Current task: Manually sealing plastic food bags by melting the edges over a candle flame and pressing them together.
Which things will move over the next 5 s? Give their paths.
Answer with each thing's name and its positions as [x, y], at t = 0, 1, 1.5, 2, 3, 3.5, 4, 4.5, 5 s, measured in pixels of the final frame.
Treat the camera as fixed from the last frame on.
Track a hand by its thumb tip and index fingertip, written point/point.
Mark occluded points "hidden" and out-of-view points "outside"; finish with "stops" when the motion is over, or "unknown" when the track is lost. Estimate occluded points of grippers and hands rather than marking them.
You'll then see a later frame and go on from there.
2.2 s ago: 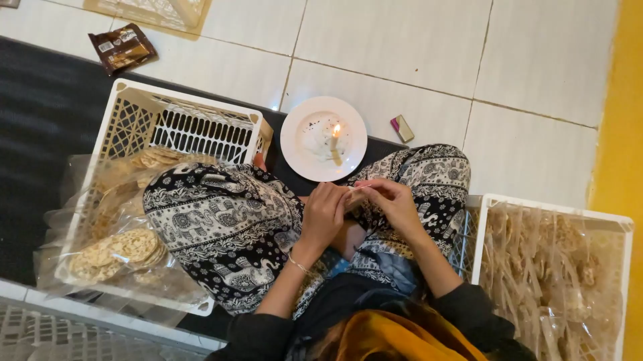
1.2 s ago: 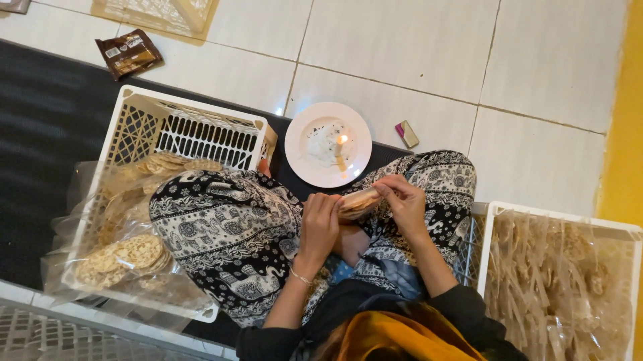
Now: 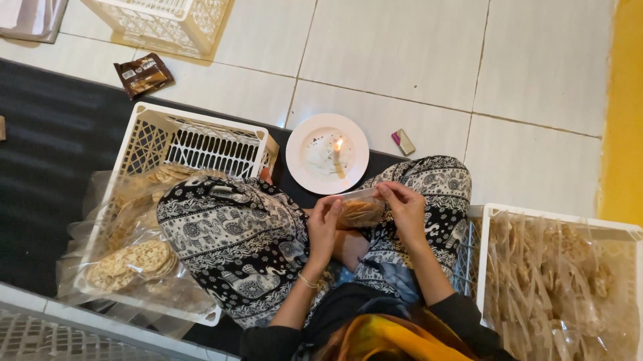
clear plastic bag of round crackers: [360, 210] [344, 205] [331, 192] [328, 187] [329, 186] [330, 186] [332, 185] [334, 187] [342, 206]
left hand: [339, 201]/[341, 198] [310, 183]/[319, 185] [296, 170]/[306, 172] [292, 168]/[301, 170] [294, 167]/[302, 170] [294, 166]/[302, 170] [297, 164]/[305, 168] [301, 166]/[309, 170] [311, 180]/[319, 185]
right hand: [381, 187]/[377, 186] [352, 174]/[348, 178] [337, 160]/[334, 162] [332, 155]/[329, 157] [335, 153]/[332, 157] [336, 153]/[333, 156] [339, 152]/[336, 156] [344, 155]/[340, 159] [357, 177]/[353, 181]

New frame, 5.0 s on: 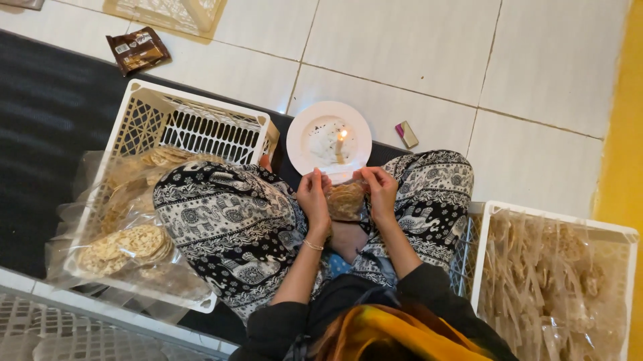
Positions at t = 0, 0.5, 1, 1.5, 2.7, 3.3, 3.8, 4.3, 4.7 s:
clear plastic bag of round crackers: [346, 197] [349, 202] [349, 202] [343, 197] [331, 185] [329, 178] [330, 175] [334, 173] [336, 173]
left hand: [315, 169]/[323, 174] [322, 171]/[328, 175] [322, 170]/[329, 174] [316, 167]/[322, 171] [298, 158]/[307, 162] [295, 154]/[303, 158] [297, 152]/[305, 156] [300, 151]/[309, 155] [302, 150]/[311, 155]
right hand: [363, 167]/[358, 171] [369, 166]/[365, 168] [366, 166]/[366, 164] [358, 168]/[355, 171] [344, 150]/[340, 155] [337, 141]/[335, 148] [339, 140]/[336, 146] [343, 139]/[340, 146] [347, 139]/[343, 145]

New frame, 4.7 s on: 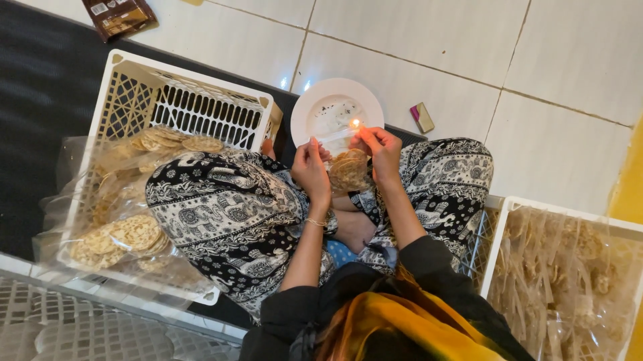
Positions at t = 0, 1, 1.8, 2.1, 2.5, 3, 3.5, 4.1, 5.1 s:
clear plastic bag of round crackers: [348, 166] [370, 192] [377, 197] [377, 198] stops
left hand: [311, 140]/[320, 145] [338, 163]/[347, 170] [346, 170]/[354, 175] [345, 169]/[354, 175] [347, 170]/[356, 176] [349, 171]/[357, 178] stops
right hand: [362, 128]/[357, 135] [392, 159]/[387, 166] [399, 168]/[395, 176] [394, 170]/[396, 169] [395, 170]/[395, 169] [394, 173]/[393, 173] [392, 171]/[390, 171] [397, 174]/[408, 155] [395, 176]/[397, 169]

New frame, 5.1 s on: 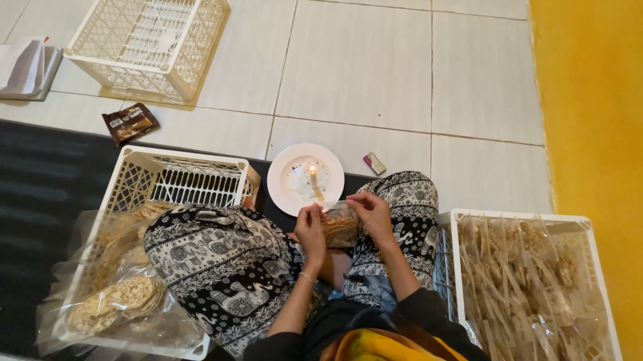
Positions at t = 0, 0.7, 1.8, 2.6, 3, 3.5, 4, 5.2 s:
clear plastic bag of round crackers: [340, 226] [332, 232] [340, 234] [332, 225] stops
left hand: [314, 204]/[321, 210] [322, 221]/[323, 217] [332, 223]/[329, 228] [321, 212]/[320, 219] [313, 214]/[314, 217] [313, 214]/[312, 217] [312, 213]/[312, 216] [318, 214]/[317, 222]
right hand: [346, 202]/[348, 196] [323, 219]/[320, 213] [345, 214]/[341, 217] [334, 204]/[325, 212] [381, 166]/[394, 143] [365, 176]/[372, 153] [346, 186]/[344, 172] [325, 212]/[324, 210]

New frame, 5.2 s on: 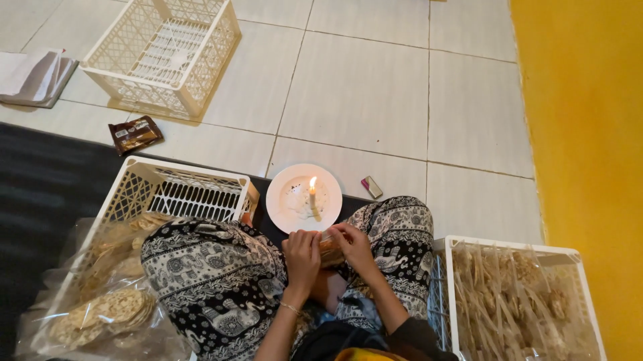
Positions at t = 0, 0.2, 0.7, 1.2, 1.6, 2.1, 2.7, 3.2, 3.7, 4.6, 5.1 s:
clear plastic bag of round crackers: [331, 249] [332, 251] [333, 254] [332, 249] [330, 243] [325, 239] [320, 238] [314, 239] [305, 229] [304, 223] [303, 222]
left hand: [320, 233]/[319, 242] [321, 237]/[321, 244] [317, 239]/[316, 237] [307, 232]/[312, 232] [304, 221]/[307, 226] [299, 216]/[304, 221] [292, 219]/[298, 219] [281, 216]/[288, 220] [272, 205]/[280, 209] [273, 202]/[279, 205] [272, 200]/[279, 204]
right hand: [327, 232]/[326, 229] [333, 229]/[328, 233] [345, 232]/[338, 238] [347, 222]/[340, 228] [345, 213]/[337, 218] [338, 209]/[330, 214] [331, 212]/[324, 220] [323, 206]/[317, 215] [313, 197]/[307, 206] [312, 193]/[307, 199] [314, 191]/[309, 198]

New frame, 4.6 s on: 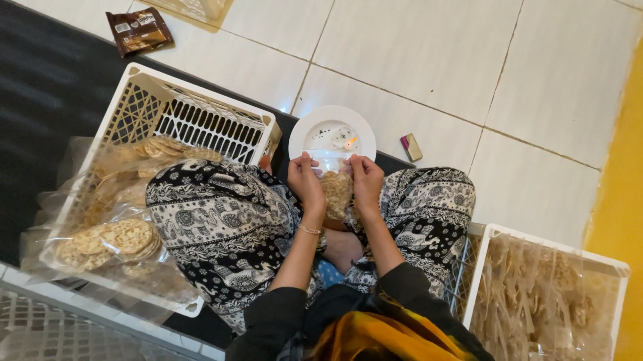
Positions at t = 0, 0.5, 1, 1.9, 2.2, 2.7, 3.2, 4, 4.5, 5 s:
clear plastic bag of round crackers: [336, 188] [335, 185] [336, 185] [337, 184] [340, 184] [342, 185] [345, 185] [344, 194] [356, 207] [360, 214]
left hand: [302, 155]/[309, 160] [302, 152]/[308, 158] [303, 152]/[309, 157] [304, 150]/[310, 156] [307, 150]/[312, 155] [310, 150]/[316, 156] [314, 149]/[319, 155] [311, 159]/[318, 166] [329, 174]/[336, 179] [336, 177]/[342, 184]
right hand: [353, 155]/[346, 162] [354, 152]/[347, 160] [353, 152]/[346, 159] [354, 151]/[347, 157] [356, 152]/[350, 157] [360, 152]/[354, 156] [364, 152]/[356, 157] [364, 161]/[354, 168] [377, 177]/[372, 179] [375, 187]/[377, 186]

